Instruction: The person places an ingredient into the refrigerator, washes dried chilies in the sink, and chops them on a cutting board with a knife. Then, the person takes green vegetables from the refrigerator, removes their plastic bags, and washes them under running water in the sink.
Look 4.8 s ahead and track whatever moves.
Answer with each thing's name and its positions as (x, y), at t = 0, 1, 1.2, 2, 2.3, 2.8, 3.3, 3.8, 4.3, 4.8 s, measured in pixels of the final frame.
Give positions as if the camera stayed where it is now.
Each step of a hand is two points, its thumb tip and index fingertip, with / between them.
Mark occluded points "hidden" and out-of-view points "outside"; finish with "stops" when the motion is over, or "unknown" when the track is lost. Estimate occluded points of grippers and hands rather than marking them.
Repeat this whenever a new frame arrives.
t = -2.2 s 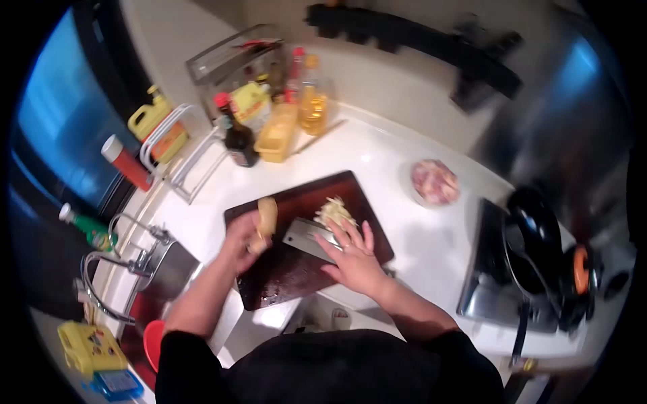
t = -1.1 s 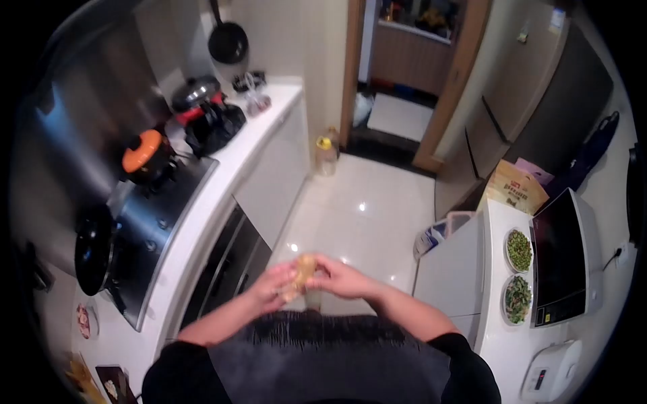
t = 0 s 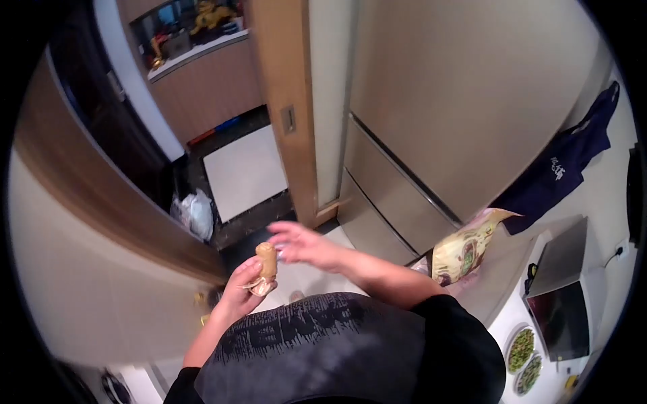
piece of ginger: (265, 268) (253, 127) (277, 132) (388, 152) (409, 216) (416, 254) hidden hidden hidden hidden
upper refrigerator door: (455, 101) (421, 128) (461, 219) (482, 263) (459, 189) (459, 189) (461, 280) hidden hidden hidden
clear plastic bag of dried chilies: (141, 397) (141, 397) (141, 397) (141, 397) (141, 397) (141, 397) (141, 397) (141, 397) (155, 384) outside
left hand: (257, 266)/(269, 258) (250, 121)/(263, 130) (275, 123)/(288, 137) (384, 144)/(397, 155) (404, 209)/(418, 218) (418, 240)/(430, 243) (304, 289)/(301, 302) (348, 353)/(359, 359) outside unknown
right hand: (288, 249)/(278, 228) (327, 181)/(332, 176) (325, 266)/(330, 264) (411, 365)/(421, 366) (346, 364)/(355, 378) (419, 403)/outside (390, 353)/(401, 336) outside (149, 390)/(137, 377) unknown

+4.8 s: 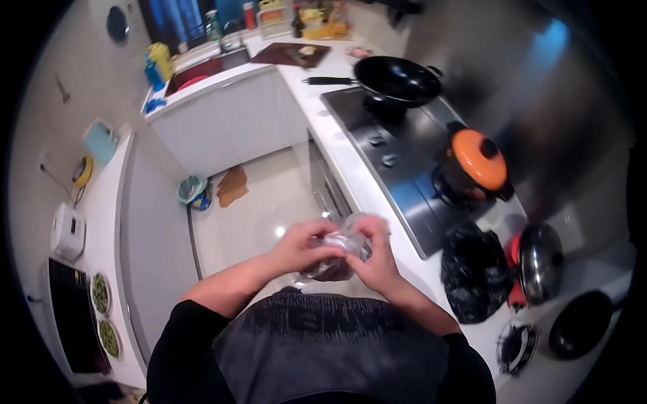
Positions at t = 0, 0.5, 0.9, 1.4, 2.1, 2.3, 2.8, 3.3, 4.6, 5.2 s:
clear plastic bag of dried chilies: (335, 255) (227, 160) (237, 120) (288, 71) (318, 85) (311, 93) (316, 106) (323, 109) (323, 109) (327, 78)
handful of dried red chilies: hidden hidden hidden hidden hidden hidden hidden (313, 85) (315, 67) (294, 31)
left hand: (337, 255)/(336, 234) (198, 141)/(199, 135) (224, 97)/(216, 95) (266, 49)/(269, 48) (299, 62)/(304, 60) (291, 73)/(300, 72) (303, 78)/(306, 79) (308, 83)/(313, 83) (309, 68)/(313, 70) (296, 27)/(299, 30)
right hand: (347, 250)/(355, 229) (238, 135)/(240, 136) (238, 93)/(241, 94) (298, 45)/(297, 47) (315, 56)/(317, 56) (310, 58)/(309, 57) (310, 70)/(310, 69) (316, 71)/(316, 71) (320, 70)/(322, 70) (322, 24)/(323, 23)

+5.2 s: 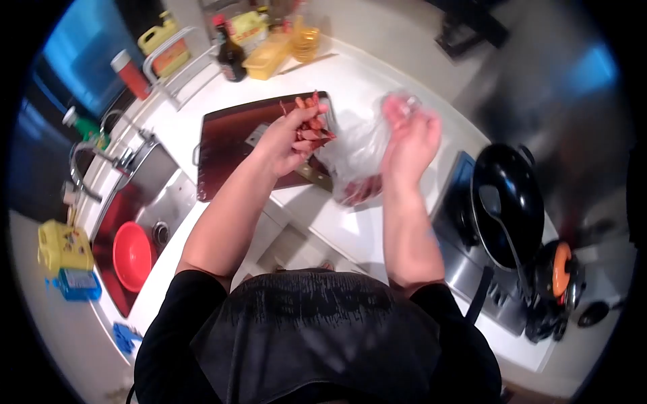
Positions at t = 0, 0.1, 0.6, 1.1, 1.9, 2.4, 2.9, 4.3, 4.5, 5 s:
clear plastic bag of dried chilies: (361, 162) (362, 119) (334, 77) stops
handful of dried red chilies: (312, 125) (270, 126) (151, 203) (133, 228) (216, 334) (254, 343) (250, 344) (133, 230) (136, 230) (126, 224)
single dried red chili: hidden hidden (313, 260) (313, 260) (313, 260) (313, 260) (274, 305) hidden hidden hidden
left hand: (315, 111)/(324, 113) (264, 110)/(277, 107) (147, 195)/(152, 191) (131, 226)/(136, 222) (212, 329)/(217, 327) (250, 341)/(255, 340) (246, 342)/(252, 341) (138, 224)/(142, 222) (134, 220)/(139, 223) (119, 218)/(120, 212)
right hand: (420, 110)/(421, 106) (416, 52)/(418, 46) (264, 111)/(263, 101) (182, 232)/(180, 235) (316, 286)/(316, 282) (320, 264)/(322, 264) (279, 306)/(279, 304) (124, 228)/(123, 227) (122, 224)/(127, 227) (122, 225)/(124, 213)

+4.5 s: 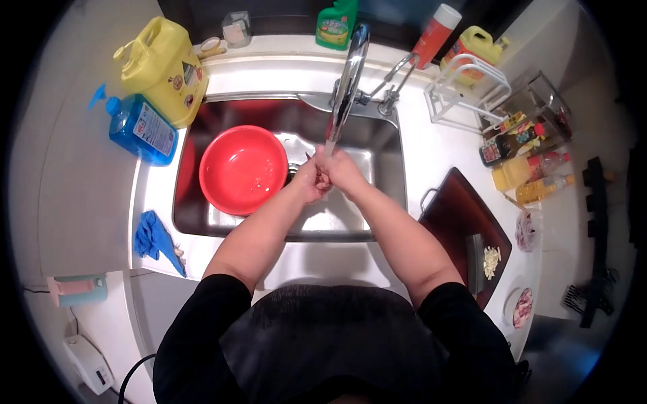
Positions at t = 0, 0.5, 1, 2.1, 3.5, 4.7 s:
cleaver with wooden handle: (475, 267) (475, 267) (475, 267) (475, 267) (475, 267) (464, 258)
handful of dried red chilies: (319, 174) (322, 158) (326, 155) (370, 166) (338, 167) (471, 253)
chrome faucet lever: (378, 88) (378, 88) (378, 88) (378, 88) (372, 100) (386, 92)
left hand: (319, 152)/(326, 166) (320, 142)/(332, 140) (320, 142)/(328, 136) (306, 211)/(304, 212) (340, 154)/(342, 163) (470, 242)/(468, 227)
right hand: (319, 154)/(316, 160) (315, 153)/(325, 138) (321, 153)/(318, 146) (366, 168)/(361, 167) (366, 107)/(367, 107) (475, 293)/(484, 280)

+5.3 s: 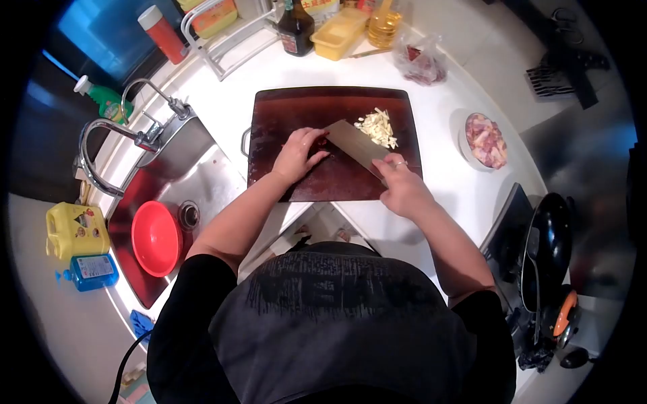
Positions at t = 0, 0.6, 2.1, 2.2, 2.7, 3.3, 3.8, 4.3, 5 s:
cleaver with wooden handle: (360, 147) (351, 136) (330, 133) (330, 133) (313, 119) (303, 108) (290, 106) (303, 127) (297, 128)
handful of dried red chilies: (315, 147) (308, 149) (330, 151) (330, 149) (326, 152) (322, 155) (318, 156) (315, 155) (311, 154)
left hand: (324, 155)/(322, 130) (311, 119)/(319, 112) (336, 151)/(333, 145) (334, 150)/(332, 145) (327, 150)/(329, 144) (324, 152)/(324, 149) (321, 152)/(321, 148) (318, 152)/(318, 148) (313, 152)/(313, 148)
right hand: (390, 194)/(379, 163) (396, 173)/(380, 153) (366, 178)/(352, 138) (370, 180)/(353, 138) (356, 161)/(338, 120) (346, 149)/(330, 110) (336, 149)/(319, 111) (352, 167)/(327, 130) (345, 162)/(319, 126)

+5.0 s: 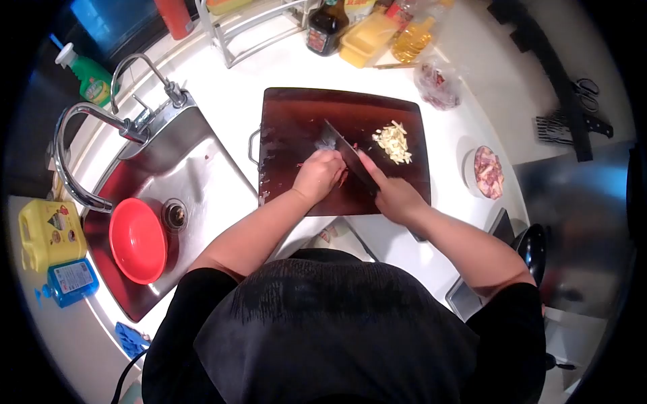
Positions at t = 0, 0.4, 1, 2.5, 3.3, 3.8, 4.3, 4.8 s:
cleaver with wooden handle: (350, 156) (334, 133) (327, 125) (310, 124) (319, 134) (293, 133) (367, 133) (364, 127)
handful of dried red chilies: (340, 173) (339, 173) (338, 178) (327, 169) (320, 171) (328, 137) (377, 162) (369, 157)
left hand: (340, 170)/(341, 166) (339, 171)/(339, 167) (342, 180)/(338, 169) (326, 176)/(327, 168) (318, 174)/(319, 168) (313, 172)/(312, 169) (335, 195)/(330, 185) (346, 169)/(345, 152)
right hand: (377, 187)/(358, 148) (366, 170)/(352, 127) (353, 163)/(343, 121) (340, 162)/(324, 122) (350, 169)/(333, 126) (329, 168)/(310, 128) (389, 167)/(386, 124) (389, 167)/(382, 124)

